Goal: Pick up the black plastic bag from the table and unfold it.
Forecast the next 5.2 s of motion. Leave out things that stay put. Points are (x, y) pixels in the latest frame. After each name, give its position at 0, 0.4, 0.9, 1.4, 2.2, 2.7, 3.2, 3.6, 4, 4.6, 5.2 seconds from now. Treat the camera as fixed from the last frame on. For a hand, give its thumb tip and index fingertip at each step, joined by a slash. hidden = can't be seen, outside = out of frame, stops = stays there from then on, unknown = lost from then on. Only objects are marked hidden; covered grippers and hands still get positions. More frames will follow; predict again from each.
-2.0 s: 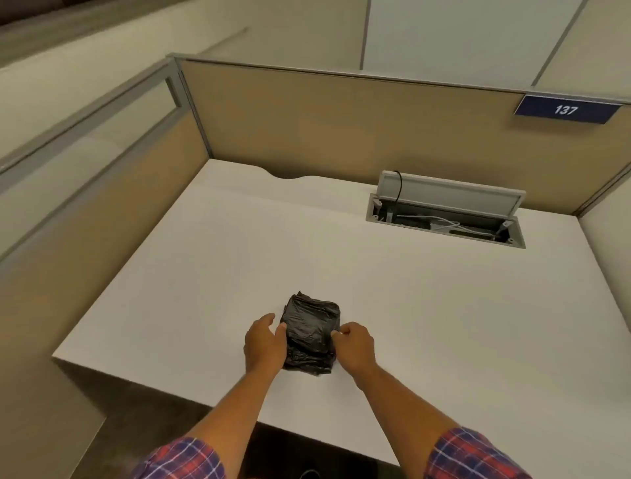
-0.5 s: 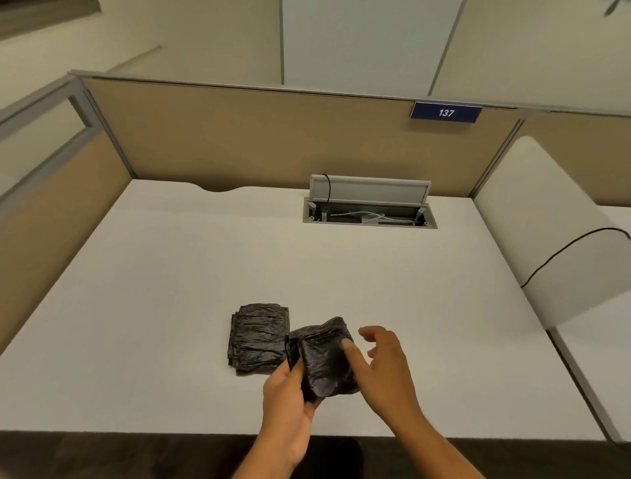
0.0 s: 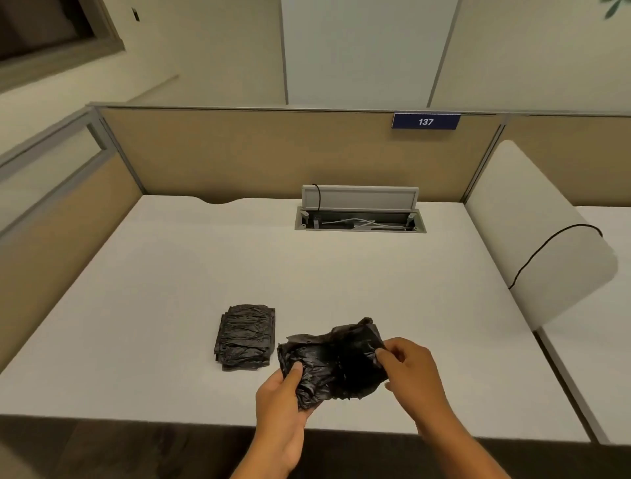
black plastic bag: (333, 363) (399, 408) (437, 462) (404, 467) outside (403, 476) outside (414, 474) outside outside outside
left hand: (298, 366)/(303, 360) (360, 405)/(367, 399) (439, 464)/(439, 451) (340, 445)/(363, 442) (419, 457)/(405, 429) (341, 424)/(358, 414) (374, 423)/(388, 414) outside/(407, 466) (320, 426)/(343, 423) outside/(348, 458) outside/(322, 468)
right hand: (381, 350)/(374, 356) (458, 392)/(460, 374) (431, 452)/(422, 434) (455, 418)/(437, 427) (438, 425)/(409, 437) (446, 428)/(426, 447) (415, 449)/(413, 463) (404, 421)/(410, 446) (418, 445)/(428, 449) (416, 454)/(385, 439) outside/(406, 424)

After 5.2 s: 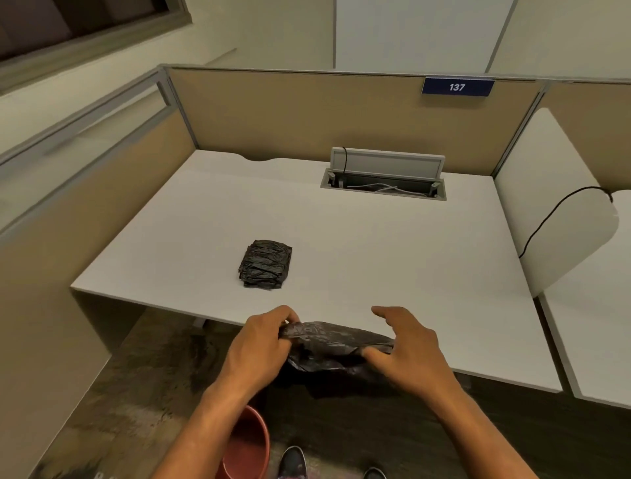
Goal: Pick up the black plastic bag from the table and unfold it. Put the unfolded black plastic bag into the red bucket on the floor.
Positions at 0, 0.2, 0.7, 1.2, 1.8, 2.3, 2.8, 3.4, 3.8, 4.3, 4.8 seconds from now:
black plastic bag: (333, 351) (325, 363) (317, 422) (243, 435) outside outside (201, 475) (216, 438) (216, 433) (218, 432) (225, 441)
left hand: (286, 334)/(298, 326) (305, 342)/(318, 336) (224, 398)/(229, 395) (120, 454)/(125, 447) outside outside (150, 475)/(154, 477) (172, 459)/(181, 452) (177, 447)/(186, 456) (178, 448)/(181, 456) outside
right hand: (364, 348)/(369, 312) (323, 348)/(322, 325) (341, 343)/(329, 344) (325, 356)/(317, 355) (208, 445)/(200, 453) (247, 441)/(237, 446) (249, 419)/(242, 414) (254, 393)/(263, 402) (245, 387)/(248, 397) (247, 407)/(248, 411) (266, 419)/(264, 420)

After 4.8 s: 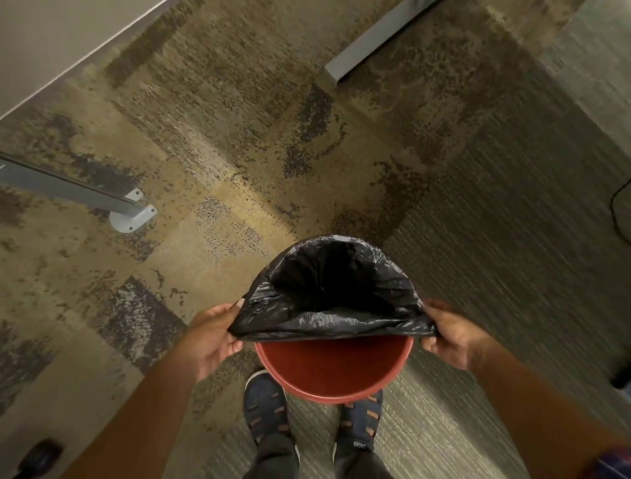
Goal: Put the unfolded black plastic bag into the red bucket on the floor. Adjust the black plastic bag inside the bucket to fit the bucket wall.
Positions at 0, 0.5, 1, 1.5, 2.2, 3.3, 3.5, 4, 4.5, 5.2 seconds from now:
black plastic bag: (333, 291) (338, 307) (339, 322) (339, 323) (339, 315) (327, 333) (323, 337) (335, 325) (341, 326) (345, 330)
red bucket: (333, 354) (333, 354) (333, 354) (333, 354) (333, 354) (317, 331) (309, 336) (323, 328) (331, 329) (341, 331)
left hand: (242, 308)/(250, 314) (259, 344)/(270, 350) (277, 382)/(291, 388) (319, 421)/(314, 432) (287, 400)/(290, 403) (250, 353)/(252, 348) (248, 343)/(252, 339) (257, 327)/(266, 329) (266, 330)/(274, 323) (271, 352)/(268, 338)
right hand: (415, 308)/(413, 309) (420, 346)/(424, 331) (415, 359)/(423, 356) (409, 385)/(412, 372) (399, 396)/(390, 370) (291, 276)/(273, 268) (289, 268)/(280, 265) (283, 257)/(288, 256) (320, 243)/(332, 252) (377, 246)/(380, 258)

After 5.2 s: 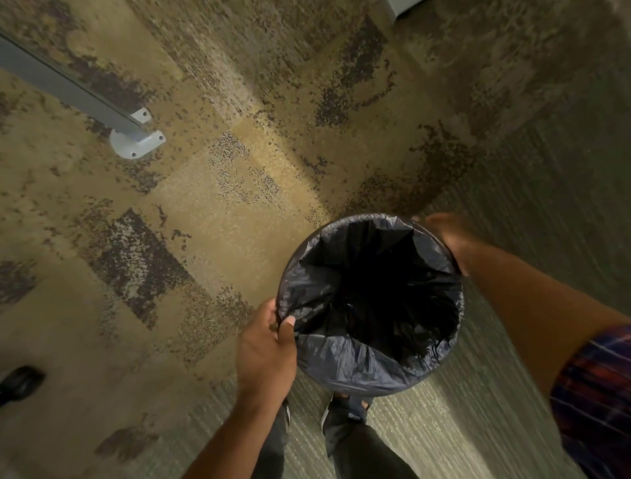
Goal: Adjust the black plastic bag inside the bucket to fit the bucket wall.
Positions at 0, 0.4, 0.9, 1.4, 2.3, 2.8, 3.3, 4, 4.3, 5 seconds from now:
black plastic bag: (372, 303) (383, 286) (379, 291) (373, 299) (376, 294) (369, 295) (372, 294) (377, 301) (374, 300) (356, 232)
red bucket: (372, 304) (377, 294) (381, 296) (377, 296) (372, 298) (372, 298) (372, 298) (375, 300) (371, 299) (353, 233)
left hand: (287, 314)/(284, 299) (289, 303)/(303, 293) (293, 304)/(300, 294) (284, 304)/(293, 296) (385, 318)/(365, 289) (385, 334)/(359, 295) (380, 306)/(368, 299) (291, 288)/(288, 269) (277, 316)/(269, 306) (266, 258)/(263, 248)
right hand: (419, 217)/(420, 231) (325, 287)/(331, 262) (321, 286)/(319, 291) (347, 266)/(354, 262) (354, 256)/(353, 263) (354, 239)/(354, 236) (363, 276)/(360, 270) (399, 308)/(400, 294) (463, 330)/(481, 320) (446, 249)/(450, 244)

